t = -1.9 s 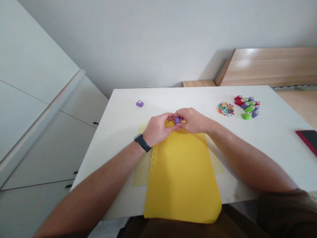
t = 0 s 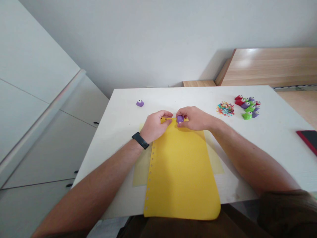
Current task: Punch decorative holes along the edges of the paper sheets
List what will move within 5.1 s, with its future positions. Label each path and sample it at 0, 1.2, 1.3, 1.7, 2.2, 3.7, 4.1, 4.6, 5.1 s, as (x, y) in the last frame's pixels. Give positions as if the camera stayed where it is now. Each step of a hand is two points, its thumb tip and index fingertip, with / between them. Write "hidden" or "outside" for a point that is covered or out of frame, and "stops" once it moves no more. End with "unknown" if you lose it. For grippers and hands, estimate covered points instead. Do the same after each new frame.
left hand: (171, 120)/(173, 116) (172, 120)/(173, 114) (173, 120)/(174, 112) (173, 120)/(177, 116) (173, 120)/(175, 116) (180, 128)/(179, 118) (180, 128)/(178, 119) (180, 129)/(178, 116) (172, 121)/(175, 117)

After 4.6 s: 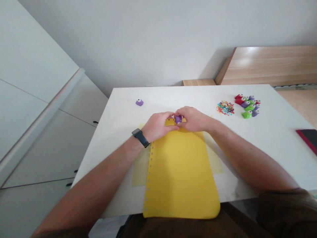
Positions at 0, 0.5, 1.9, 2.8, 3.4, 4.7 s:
left hand: (180, 128)/(178, 115) (172, 120)/(174, 116) (179, 126)/(175, 116) (181, 127)/(180, 118) (180, 127)/(179, 118) (172, 120)/(175, 116)

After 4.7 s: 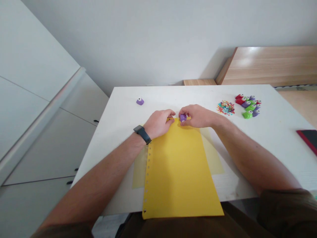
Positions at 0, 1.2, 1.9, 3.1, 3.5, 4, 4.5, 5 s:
left hand: (173, 119)/(176, 116) (180, 127)/(180, 116) (182, 127)/(180, 117) (182, 127)/(180, 119) (182, 127)/(180, 119) (179, 124)/(178, 114) (174, 119)/(177, 116) (173, 119)/(176, 116)

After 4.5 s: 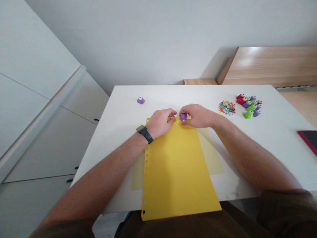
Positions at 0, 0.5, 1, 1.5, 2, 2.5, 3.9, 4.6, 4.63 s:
left hand: (174, 119)/(177, 115) (174, 119)/(177, 115) (179, 124)/(180, 115) (183, 126)/(182, 116) (183, 126)/(181, 118) (183, 126)/(181, 118) (175, 119)/(178, 114) stops

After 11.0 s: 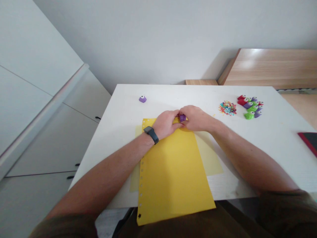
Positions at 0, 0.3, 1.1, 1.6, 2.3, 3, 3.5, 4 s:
left hand: (183, 125)/(183, 117) (183, 125)/(183, 118) (185, 126)/(181, 112) (185, 125)/(182, 113) (185, 125)/(181, 113) (183, 125)/(184, 113) (177, 118)/(182, 113) (177, 118)/(182, 112)

